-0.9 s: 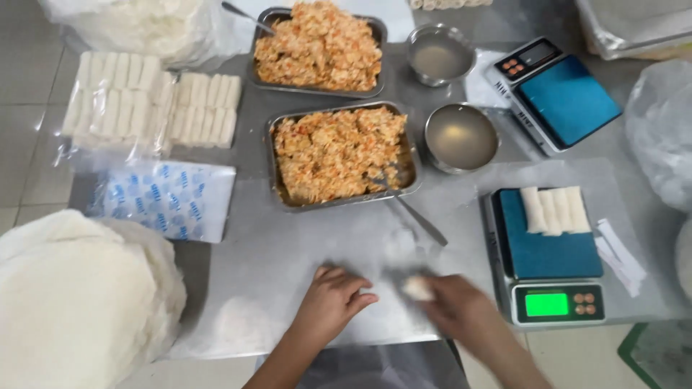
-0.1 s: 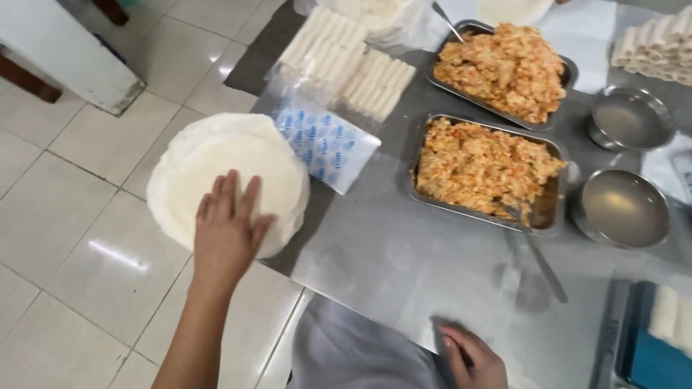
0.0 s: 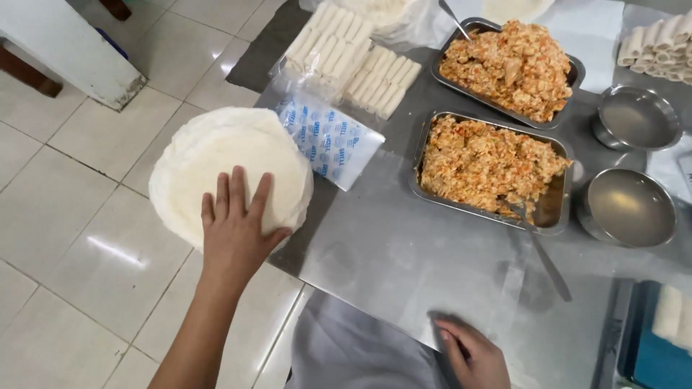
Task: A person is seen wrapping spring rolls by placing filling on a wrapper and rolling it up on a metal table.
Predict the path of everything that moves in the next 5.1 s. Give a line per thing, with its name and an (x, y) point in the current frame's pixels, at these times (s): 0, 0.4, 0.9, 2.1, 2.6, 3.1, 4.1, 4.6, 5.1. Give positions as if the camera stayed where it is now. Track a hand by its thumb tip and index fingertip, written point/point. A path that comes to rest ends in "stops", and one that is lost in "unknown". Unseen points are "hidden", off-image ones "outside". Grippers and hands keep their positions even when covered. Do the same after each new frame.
round white spring roll wrapper: (238, 178) (234, 173) (231, 187) (442, 271) (441, 275) (439, 272) (431, 259) (445, 247) (425, 252)
round white spring roll wrapper: hidden hidden hidden hidden hidden hidden (453, 316) (452, 303) (439, 323)
left hand: (289, 229)/(266, 175) (280, 220)/(268, 195) (283, 182)/(277, 177) (458, 318)/(458, 328) (467, 331)/(469, 330) (460, 321)/(454, 323) (437, 288)/(436, 281) (435, 289)/(442, 265) (463, 287)/(450, 279)
right hand: (446, 336)/(438, 324) (450, 332)/(442, 321) (452, 335)/(442, 326) (473, 341)/(478, 316) (475, 344)/(484, 320) (480, 335)/(495, 311) (457, 334)/(476, 295) (468, 314)/(483, 300) (472, 291)/(468, 295)

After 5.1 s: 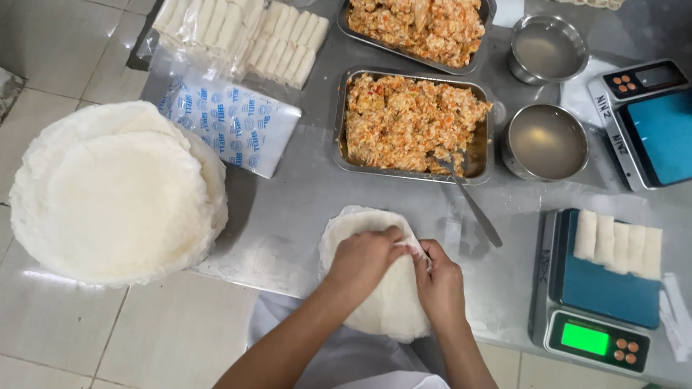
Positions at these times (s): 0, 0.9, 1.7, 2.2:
round white spring roll wrapper: (365, 225) (126, 200) stops
round white spring roll wrapper: (389, 292) (437, 247) (372, 250) (342, 241)
left hand: (406, 253)/(394, 246) (161, 202)/(125, 183) (378, 205)/(393, 202) (392, 267)/(393, 270)
right hand: (416, 254)/(414, 258) (428, 231)/(421, 209) (415, 280)/(412, 261) (417, 258)/(410, 239)

